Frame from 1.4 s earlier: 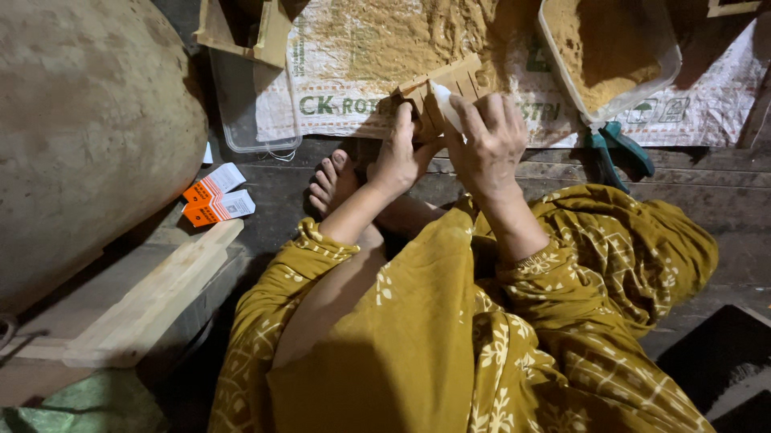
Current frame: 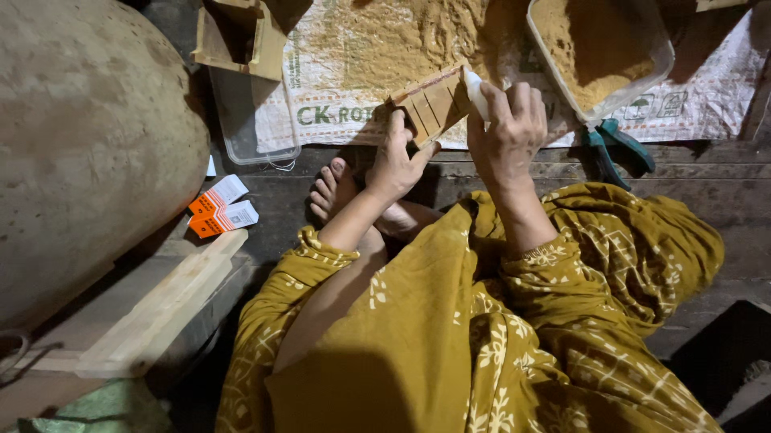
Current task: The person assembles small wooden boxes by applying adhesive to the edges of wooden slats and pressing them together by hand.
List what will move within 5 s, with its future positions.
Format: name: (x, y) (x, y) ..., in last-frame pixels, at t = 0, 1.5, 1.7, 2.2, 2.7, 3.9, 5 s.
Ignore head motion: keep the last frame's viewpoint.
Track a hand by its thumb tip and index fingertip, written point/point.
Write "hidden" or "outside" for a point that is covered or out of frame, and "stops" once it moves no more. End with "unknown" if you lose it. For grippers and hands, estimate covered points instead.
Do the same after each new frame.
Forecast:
small slatted wooden box: (434, 103) outside outside (423, 10) (342, 61) (425, 65) (426, 61)
left hand: (435, 146)/(412, 116) (299, 20)/outside outside (380, 50)/(354, 5) (320, 89)/(313, 79) (407, 90)/(390, 73) (410, 90)/(390, 73)
right hand: (482, 100)/(483, 92) (690, 107)/(745, 82) (662, 104)/(664, 87) (485, 113)/(501, 92) (443, 47)/(448, 31) (463, 83)/(468, 74) (458, 106)/(456, 76)

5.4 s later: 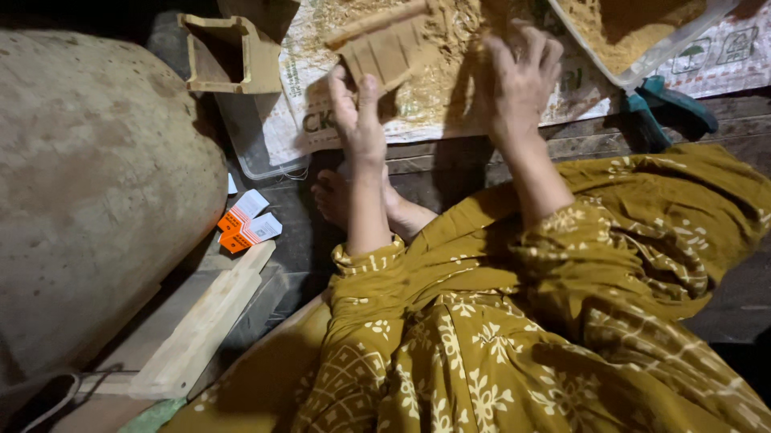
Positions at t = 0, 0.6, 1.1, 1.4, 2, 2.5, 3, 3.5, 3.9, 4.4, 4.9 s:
small slatted wooden box: (383, 46) (396, 52) (401, 61) (393, 56) (394, 53) (415, 56) (422, 53) (417, 55) (362, 50) (419, 48) (428, 57)
left hand: (366, 81)/(353, 68) (404, 94)/(362, 70) (402, 97)/(370, 73) (400, 97)/(360, 72) (403, 93)/(362, 69) (407, 104)/(381, 66) (403, 107)/(382, 62) (402, 102)/(379, 64) (375, 82)/(333, 68) (419, 91)/(376, 59) (403, 108)/(395, 63)
right hand: (477, 59)/(487, 41) (474, 38)/(483, 42) (414, 98)/(423, 68) (435, 78)/(444, 80) (460, 39)/(470, 42) (420, 89)/(424, 69) (404, 114)/(403, 79) (416, 105)/(415, 74) (460, 37)/(464, 11) (463, 50)/(472, 51) (412, 87)/(426, 61)

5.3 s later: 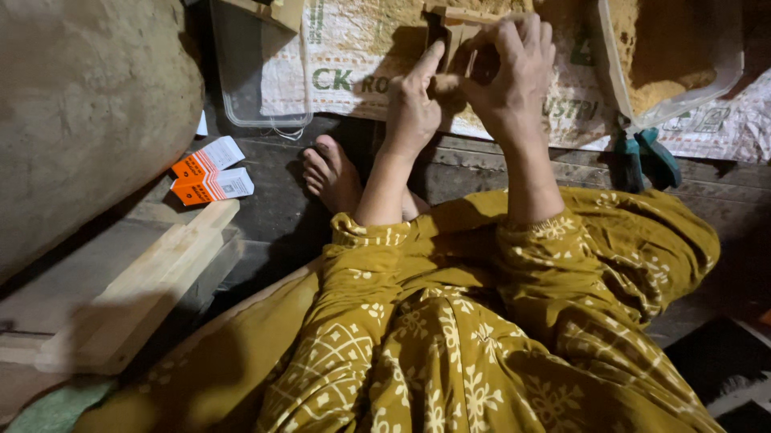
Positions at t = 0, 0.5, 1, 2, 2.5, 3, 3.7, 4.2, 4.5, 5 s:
left hand: (431, 92)/(437, 44) (458, 86)/(436, 41) (446, 73)/(431, 36) (447, 88)/(432, 43) (444, 87)/(432, 43) (445, 86)/(430, 41) (446, 82)/(432, 40) (441, 78)/(432, 39) (444, 84)/(433, 37) (436, 75)/(415, 33)
right hand: (437, 73)/(481, 48) (539, 60)/(542, 65) (512, 73)/(514, 71) (502, 78)/(526, 55) (513, 66)/(528, 52) (500, 94)/(488, 71) (501, 82)/(484, 68) (485, 87)/(466, 66) (500, 81)/(507, 76) (505, 55)/(519, 47)

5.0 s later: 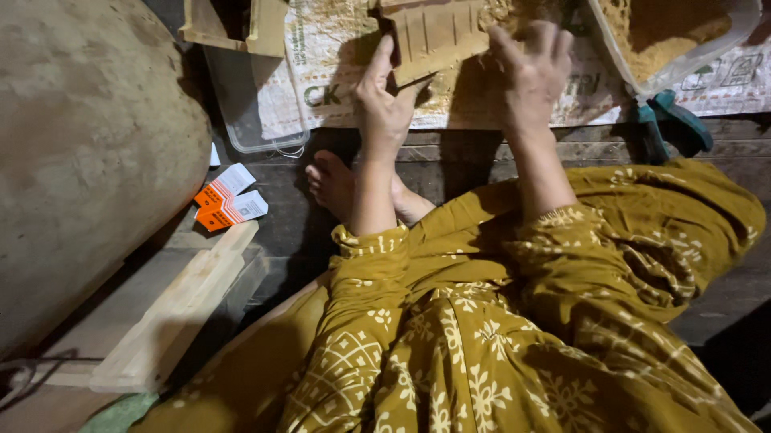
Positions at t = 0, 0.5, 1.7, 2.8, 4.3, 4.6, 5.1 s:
small slatted wooden box: (436, 34) (460, 41) (455, 39) stops
left hand: (416, 76)/(387, 38) (443, 82)/(416, 40) (404, 88)/(415, 43) (411, 85)/(408, 41) (427, 84)/(409, 41) (427, 81)/(408, 41) (414, 86)/(408, 43)
right hand: (490, 41)/(502, 31) (490, 51)/(493, 62) (415, 76)/outside (467, 77)/(436, 70) (485, 72)/(467, 61) (482, 69)/(466, 70) (447, 69)/(456, 62)

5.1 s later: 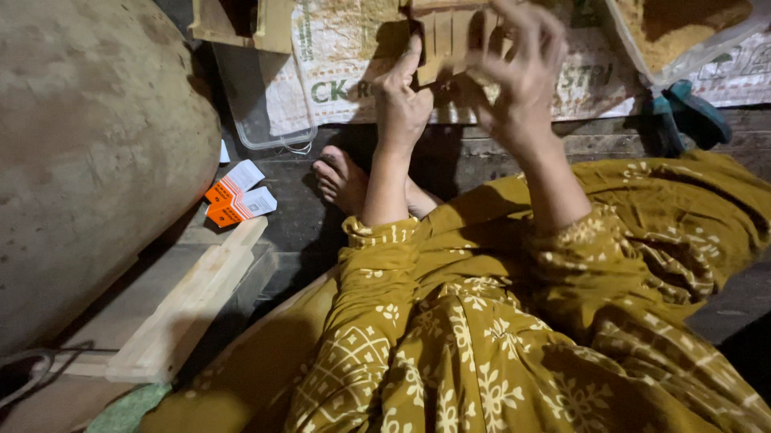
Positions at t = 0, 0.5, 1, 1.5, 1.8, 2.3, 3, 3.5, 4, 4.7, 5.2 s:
small white glue bottle: hidden hidden hidden hidden hidden (491, 100) (484, 93) (477, 104) (470, 107) (481, 102) (494, 93)
left hand: (420, 82)/(414, 39) (410, 89)/(420, 40) (447, 73)/(410, 37) (434, 73)/(419, 38) (434, 75)/(415, 37) (427, 88)/(421, 36) (459, 79)/(417, 31) (429, 86)/(425, 35) (419, 77)/(422, 35) (432, 77)/(422, 36) (440, 75)/(417, 36)
right hand: (453, 64)/(462, 57) (420, 59)/outside (745, 47)/outside (755, 14)/(761, 20) (763, 64)/outside (490, 105)/(506, 84) (488, 103)/(500, 84) (479, 103)/(488, 92) (480, 104)/(482, 91) (488, 101)/(493, 88) (495, 93)/(507, 85)

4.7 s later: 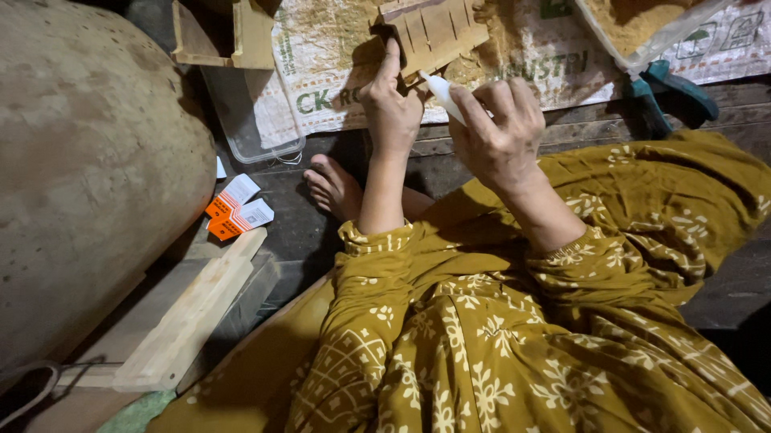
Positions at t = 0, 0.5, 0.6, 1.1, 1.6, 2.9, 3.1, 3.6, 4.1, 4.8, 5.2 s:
small slatted wooden box: (434, 32) (431, 32) (431, 32) (430, 31) (428, 31) (367, 43) (376, 37) (376, 46) (384, 31) (402, 45) (409, 46)
small white glue bottle: (447, 97) (459, 88) (461, 88) (476, 80) (493, 73) (697, 13) (698, 12) hidden hidden hidden hidden
left hand: (406, 78)/(390, 39) (412, 75)/(385, 39) (410, 76)/(385, 40) (419, 75)/(386, 40) (418, 74)/(386, 40) (336, 52)/(342, 45) (332, 55)/(335, 47) (335, 55)/(346, 47) (388, 57)/(360, 81) (372, 50)/(380, 52) (379, 52)/(389, 64)
right hand: (455, 97)/(455, 83) (461, 88)/(471, 79) (460, 88)/(473, 78) (479, 75)/(485, 76) (498, 69)/(502, 70) (671, 12)/(677, 35) (683, 7)/(680, 32) (726, 37)/outside outside (480, 50)/(480, 50) (462, 67)/(468, 45)

